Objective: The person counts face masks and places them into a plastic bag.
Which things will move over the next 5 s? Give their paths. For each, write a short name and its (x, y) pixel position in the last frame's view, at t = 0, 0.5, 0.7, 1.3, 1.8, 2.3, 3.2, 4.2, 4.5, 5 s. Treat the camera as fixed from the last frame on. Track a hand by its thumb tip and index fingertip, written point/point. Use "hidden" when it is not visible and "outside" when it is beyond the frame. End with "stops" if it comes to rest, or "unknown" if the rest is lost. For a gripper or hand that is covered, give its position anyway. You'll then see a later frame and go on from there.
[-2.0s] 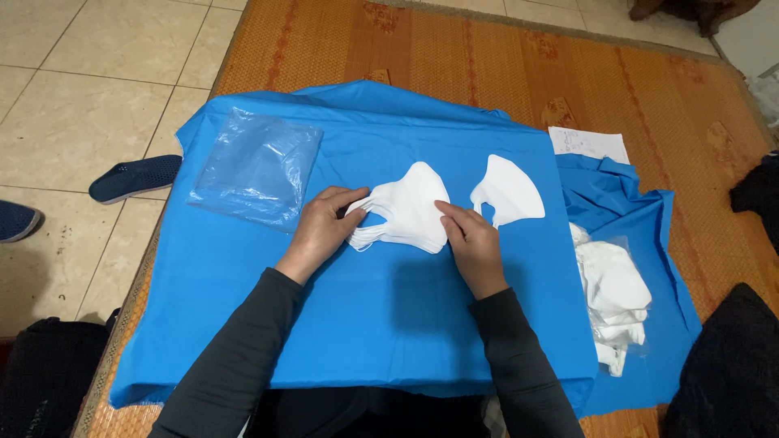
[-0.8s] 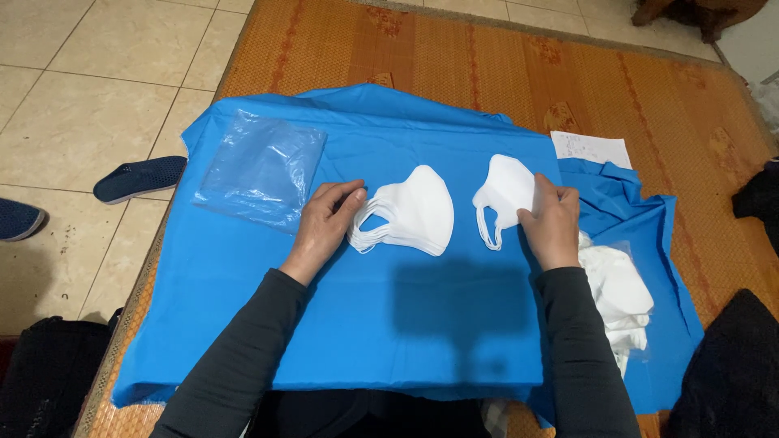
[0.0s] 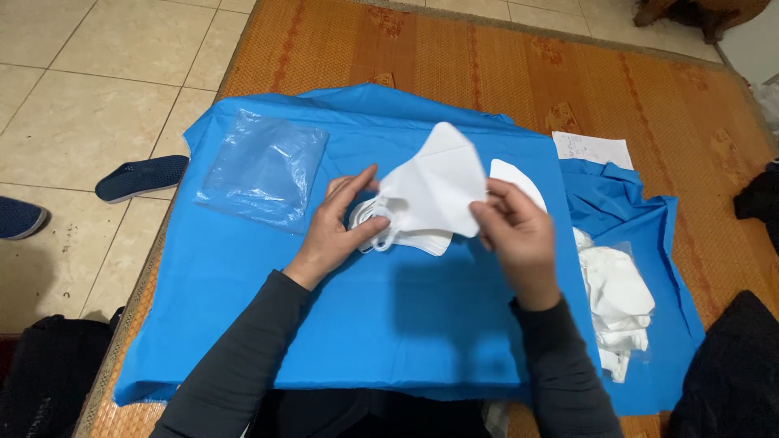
white face mask: (436, 186) (419, 198) (415, 203) (411, 207) (415, 210) (415, 210) (415, 210) hidden hidden hidden
white face mask: (517, 183) (517, 183) (517, 183) (517, 183) (517, 183) (508, 195) (510, 192) (416, 203) (412, 207) (411, 207)
left hand: (387, 220)/(377, 169) (368, 204)/(371, 184) (370, 212)/(372, 188) (357, 209)/(367, 197) (372, 214)/(369, 190) (370, 204)/(367, 189) (372, 206)/(368, 188) (368, 206)/(371, 188) (367, 213)/(373, 189) (357, 210)/(370, 197)
right hand: (477, 206)/(475, 183) (450, 216)/(462, 186) (445, 220)/(454, 192) (443, 223)/(436, 207) (460, 218)/(463, 196) (522, 214)/(546, 179) (537, 193)/(542, 182) (449, 217)/(453, 191) (446, 219)/(441, 198) (447, 223)/(434, 206)

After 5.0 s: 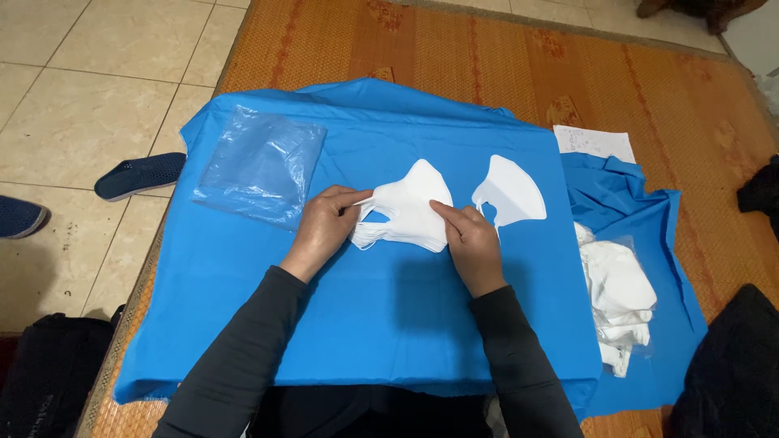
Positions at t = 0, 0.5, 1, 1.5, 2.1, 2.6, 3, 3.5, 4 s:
white face mask: (511, 191) (505, 192) (507, 189) (425, 189) (419, 199) (411, 204) (413, 204) hidden hidden
stack of white face masks: (410, 211) (410, 211) (410, 211) (410, 211) (410, 211) (410, 211) (410, 211) (416, 212) (421, 257)
left hand: (358, 206)/(370, 193) (370, 204)/(365, 183) (370, 206)/(366, 181) (385, 223)/(376, 167) (365, 197)/(370, 181) (363, 207)/(370, 190) (389, 190)/(372, 178) (422, 199)/(399, 182) (411, 259)/(401, 223)
right hand: (447, 219)/(435, 202) (520, 202)/(544, 173) (524, 204)/(543, 180) (468, 204)/(463, 185) (449, 212)/(462, 181) (441, 217)/(442, 197) (440, 218)/(449, 192) (438, 219)/(454, 191) (424, 264)/(431, 210)

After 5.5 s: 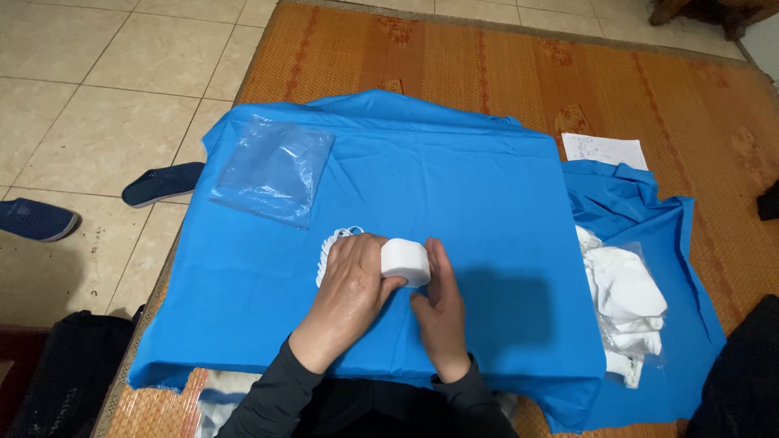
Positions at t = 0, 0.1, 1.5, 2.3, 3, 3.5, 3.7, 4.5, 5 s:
stack of white face masks: (399, 262) (396, 263) (388, 274) (384, 277) (380, 264) (380, 263) (378, 261) (378, 248) (364, 247)
clear plastic bag: (274, 170) (274, 170) (274, 170) (361, 188) (376, 196) (376, 193) (380, 195) stops
left hand: (403, 281)/(387, 246) (401, 283)/(386, 249) (249, 191)/(248, 156) (354, 214)/(358, 204) (373, 218)/(370, 211) (376, 222)/(371, 217) (374, 231)/(371, 225) (371, 238)/(369, 230) (367, 234)/(363, 226)
right hand: (415, 298)/(433, 242) (425, 294)/(445, 234) (423, 268)/(426, 238) (422, 275)/(426, 240) (408, 257)/(410, 222) (404, 252)/(413, 226) (402, 249)/(410, 227) (407, 248)/(413, 226) (401, 275)/(391, 227)

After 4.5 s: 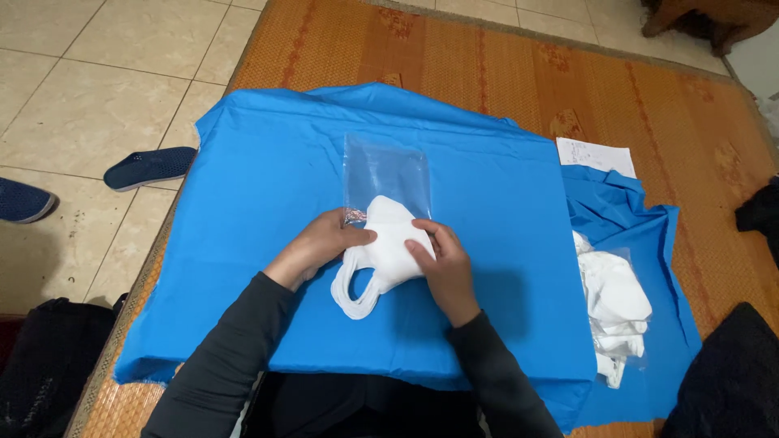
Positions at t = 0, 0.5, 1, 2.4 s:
stack of white face masks: (389, 247) (382, 246) (384, 236) (385, 179)
left hand: (374, 234)/(370, 226) (369, 230)/(364, 221) (357, 217)/(368, 226) (341, 220)/(339, 192)
right hand: (410, 246)/(417, 223) (403, 273)/(395, 225) (409, 245)/(391, 214) (394, 232)/(387, 188)

